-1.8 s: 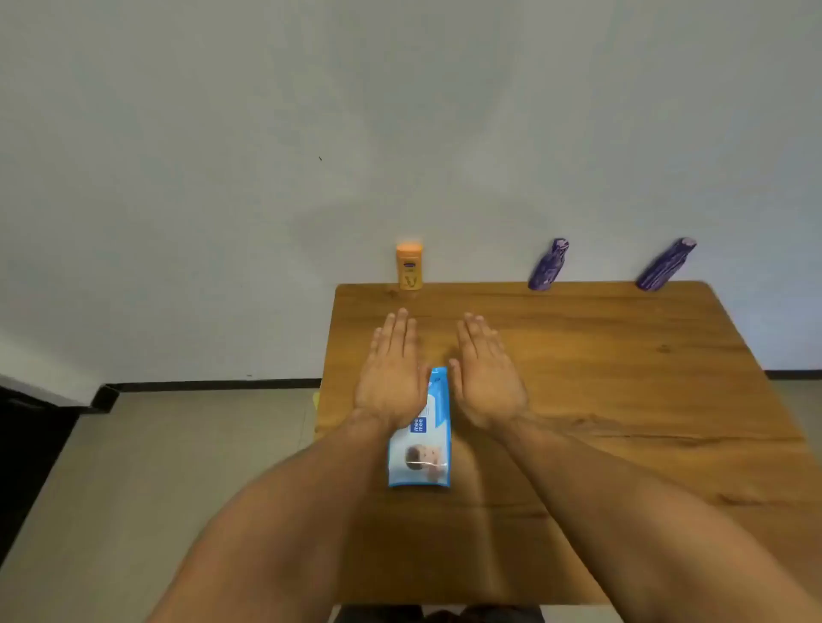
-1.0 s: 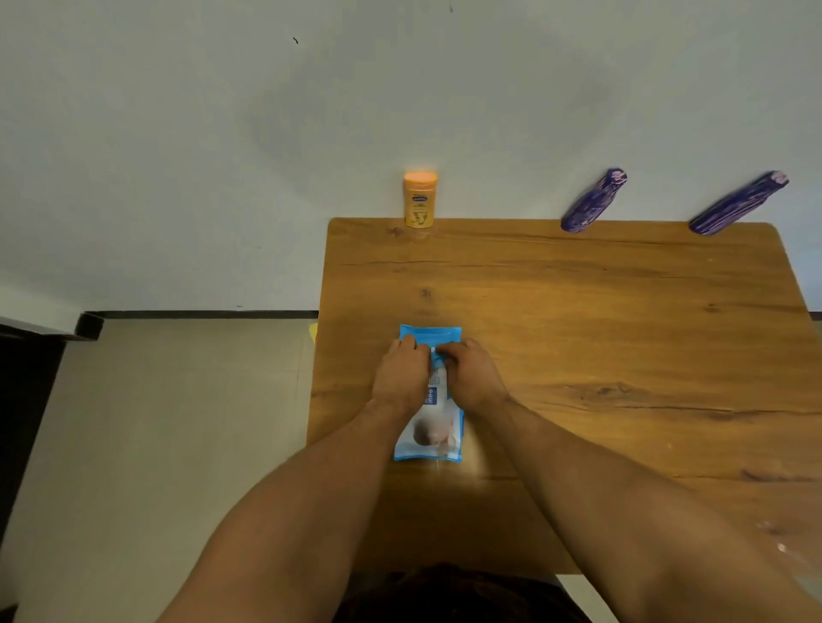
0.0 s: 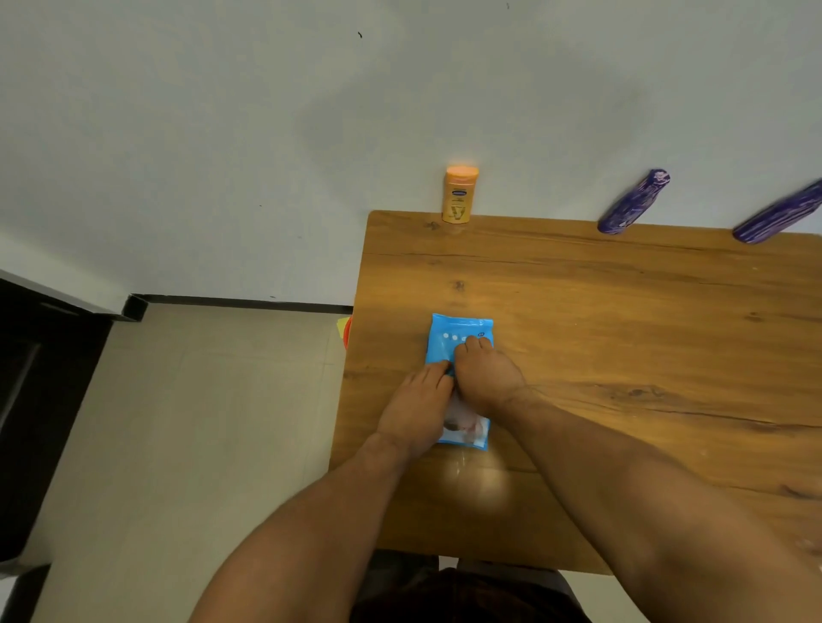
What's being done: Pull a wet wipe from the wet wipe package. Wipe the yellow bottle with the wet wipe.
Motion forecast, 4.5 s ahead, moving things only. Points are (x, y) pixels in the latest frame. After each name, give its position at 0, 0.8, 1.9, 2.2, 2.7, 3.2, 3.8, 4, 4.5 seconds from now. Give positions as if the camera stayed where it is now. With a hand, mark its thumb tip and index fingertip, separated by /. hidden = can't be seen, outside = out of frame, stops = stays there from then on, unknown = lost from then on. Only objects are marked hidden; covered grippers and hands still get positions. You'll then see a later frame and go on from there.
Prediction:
yellow lotion bottle: (459, 194) (459, 194) (459, 194) (459, 194) (476, 188) (526, 232) (606, 258) (619, 272) (613, 283)
white wet wipe: hidden (475, 345) (536, 227) (542, 198) (542, 175) (630, 137) (673, 226) (684, 254) (682, 278)
left hand: (451, 406)/(458, 378) (461, 406)/(460, 369) (455, 305)/(447, 306) (460, 191)/(442, 177) (486, 185)/(475, 186) (531, 198)/(538, 198) (642, 257)/(655, 236) (650, 277)/(670, 262) (645, 289)/(658, 269)
right hand: (460, 366)/(463, 351) (502, 317)/(496, 325) (568, 216)/(547, 217) (569, 190)/(551, 194) (584, 157)/(541, 163) (626, 146)/(634, 114) (713, 251)/(674, 205) (725, 278)/(685, 225) (724, 300)/(684, 239)

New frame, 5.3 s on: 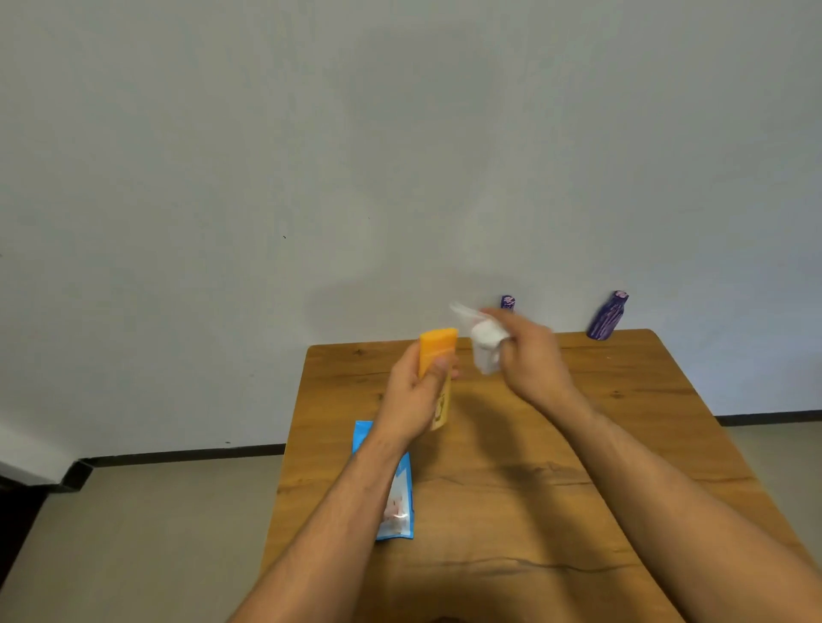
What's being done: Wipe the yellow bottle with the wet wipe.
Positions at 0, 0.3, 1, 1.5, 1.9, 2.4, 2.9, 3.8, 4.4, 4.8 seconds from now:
yellow lotion bottle: (438, 372) (442, 381) (442, 372) (436, 374) (434, 366) (421, 372) (418, 372) (425, 378) (433, 380) (423, 375)
white wet wipe: (483, 337) (472, 333) (429, 314) (423, 317) (482, 315) (414, 334) (409, 338) (424, 339) (424, 334) (386, 380)
left hand: (442, 357)/(449, 354) (411, 343)/(446, 348) (418, 333)/(448, 331) (410, 336)/(441, 330) (397, 330)/(442, 334) (421, 338)/(443, 333) (408, 342)/(444, 344) (412, 344)/(445, 337) (415, 346)/(447, 341) (412, 345)/(438, 358)
right hand: (508, 340)/(485, 312) (479, 318)/(466, 316) (450, 316)/(436, 308) (443, 320)/(429, 309) (492, 305)/(490, 296) (421, 364)/(410, 356) (418, 387)/(400, 374) (436, 337)/(423, 321) (429, 338)/(425, 321) (411, 382)/(398, 369)

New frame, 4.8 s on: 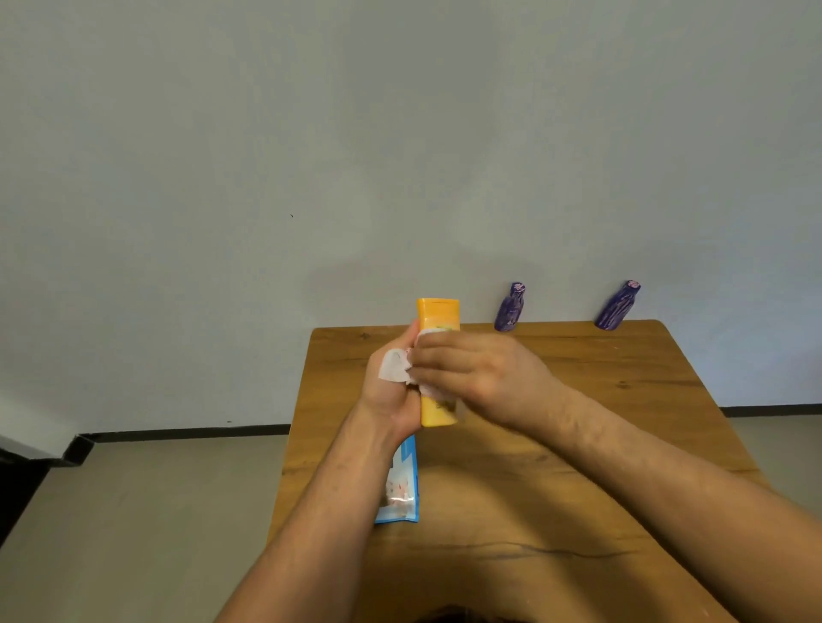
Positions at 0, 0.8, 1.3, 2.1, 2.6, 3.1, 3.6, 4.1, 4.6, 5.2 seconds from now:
yellow lotion bottle: (438, 362) (446, 364) (442, 364) (444, 363) (449, 361) (438, 355) (441, 357) (445, 351) (439, 356) (430, 346)
white wet wipe: (401, 366) (423, 370) (432, 389) (443, 385) (431, 322) (459, 290) (420, 362) (416, 350) (435, 318) (428, 333)
left hand: (427, 331)/(455, 345) (435, 329)/(466, 341) (424, 322)/(466, 327) (422, 318)/(471, 329) (434, 322)/(465, 318) (412, 310)/(456, 320) (427, 328)/(453, 335) (437, 318)/(469, 332) (420, 316)/(461, 320) (416, 313)/(450, 311)
right hand: (427, 369)/(413, 356) (439, 389)/(424, 380) (448, 375)/(434, 370) (454, 374)/(441, 368) (447, 323)/(437, 309) (478, 293)/(467, 275) (442, 356)/(429, 348) (434, 362)/(422, 359) (447, 330)/(431, 321) (435, 326)/(425, 302)

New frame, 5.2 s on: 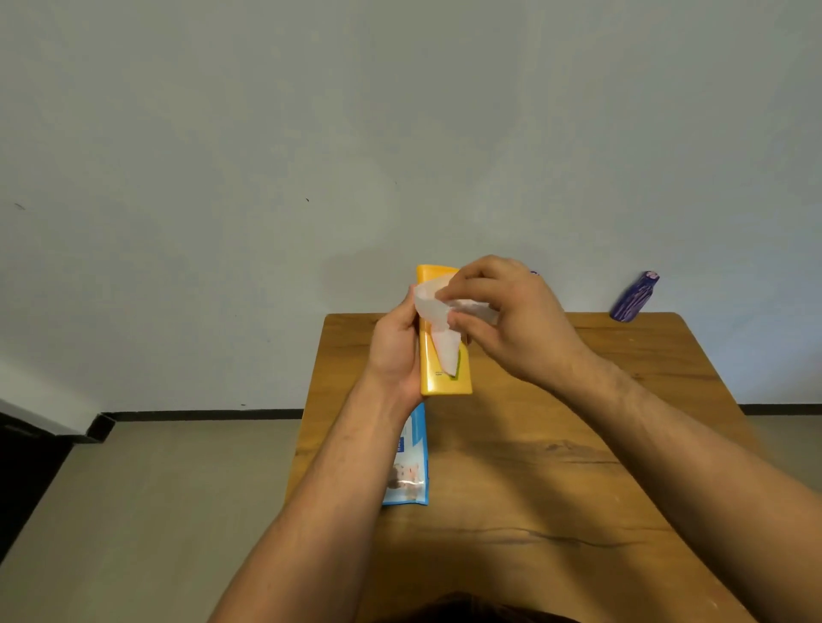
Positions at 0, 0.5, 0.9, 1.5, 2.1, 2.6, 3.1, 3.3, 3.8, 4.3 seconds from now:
yellow lotion bottle: (444, 330) (437, 329) (446, 343) (448, 338) (447, 337) (450, 343) (439, 342) (441, 335) (437, 345) (435, 338)
white wet wipe: (443, 316) (403, 378) (429, 334) (428, 348) (415, 361) (451, 299) (425, 366) (431, 327) (434, 338) (427, 332)
left hand: (431, 297)/(465, 295) (410, 298)/(462, 310) (434, 299)/(471, 313) (451, 306)/(472, 314) (429, 301)/(474, 314) (431, 295)/(474, 298) (425, 293)/(467, 313) (425, 287)/(470, 304) (429, 293)/(460, 313) (419, 298)/(444, 311)
right hand: (451, 309)/(441, 285) (440, 384)/(418, 375) (447, 327)/(432, 321) (450, 341)/(428, 336) (448, 382)/(423, 376) (474, 305)/(451, 290) (457, 368)/(432, 362) (457, 342)/(433, 335) (469, 336)/(435, 332) (460, 335)/(435, 336)

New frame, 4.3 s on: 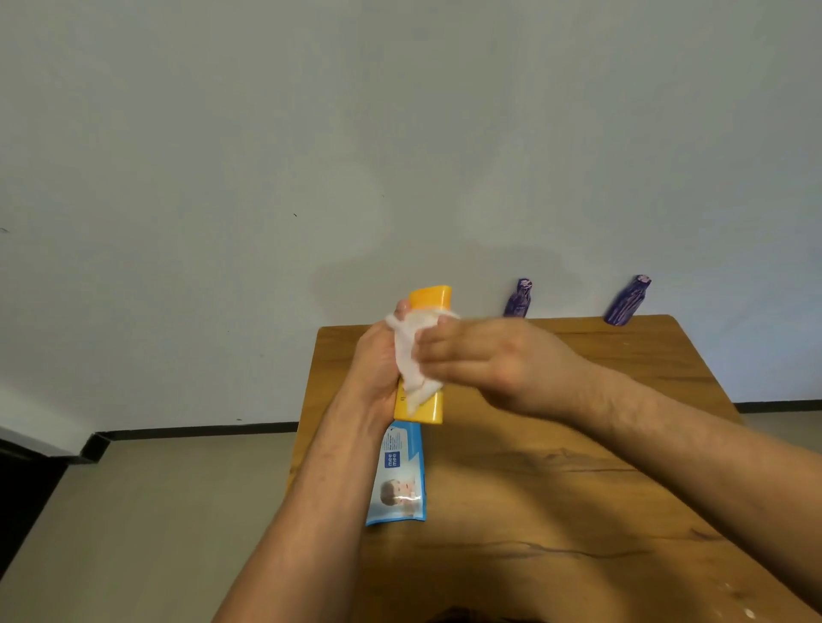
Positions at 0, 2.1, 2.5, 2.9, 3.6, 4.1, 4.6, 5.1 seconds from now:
yellow lotion bottle: (425, 355) (412, 338) (405, 352) (402, 362) (421, 365) (426, 359) (419, 374) (424, 358)
white wet wipe: (415, 351) (396, 360) (478, 283) (404, 315) (402, 329) (426, 290) (416, 288) (449, 277)
left hand: (408, 314)/(433, 327) (407, 304)/(429, 314) (391, 305)/(429, 314) (399, 290)/(431, 309) (408, 305)/(447, 313) (396, 302)/(438, 305) (409, 322)/(430, 323) (396, 295)/(448, 305)
right hand: (449, 354)/(423, 355) (427, 393)/(399, 381) (515, 279)/(482, 258) (448, 329)/(401, 299) (418, 336)/(400, 332) (438, 298)/(430, 284) (404, 338)/(385, 320) (479, 263)/(469, 266)

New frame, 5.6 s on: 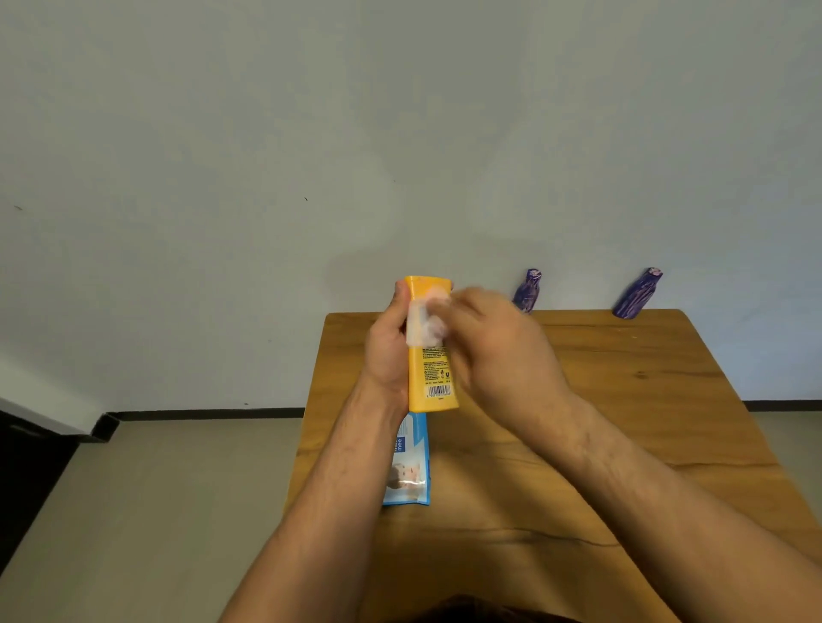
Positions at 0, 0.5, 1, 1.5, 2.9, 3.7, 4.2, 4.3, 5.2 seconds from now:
yellow lotion bottle: (432, 344) (444, 350) (433, 345) (416, 328) (442, 341) (440, 342) (443, 350) (441, 349) (432, 341)
white wet wipe: (426, 320) (445, 300) (417, 278) (394, 348) (444, 281) (427, 301) (411, 290) (420, 290) (426, 359)
left hand: (409, 282)/(459, 295) (422, 288)/(468, 301) (431, 301)/(451, 300) (393, 269)/(450, 285) (425, 274)/(453, 304) (421, 287)/(452, 302) (431, 313)/(442, 313) (432, 296)/(455, 305) (415, 282)/(443, 311)
right hand: (441, 335)/(431, 300) (462, 314)/(446, 292) (439, 291)/(419, 279) (413, 380)/(395, 378) (477, 293)/(455, 287) (456, 312)/(437, 303) (430, 316)/(417, 307) (447, 311)/(435, 299) (453, 343)/(431, 347)

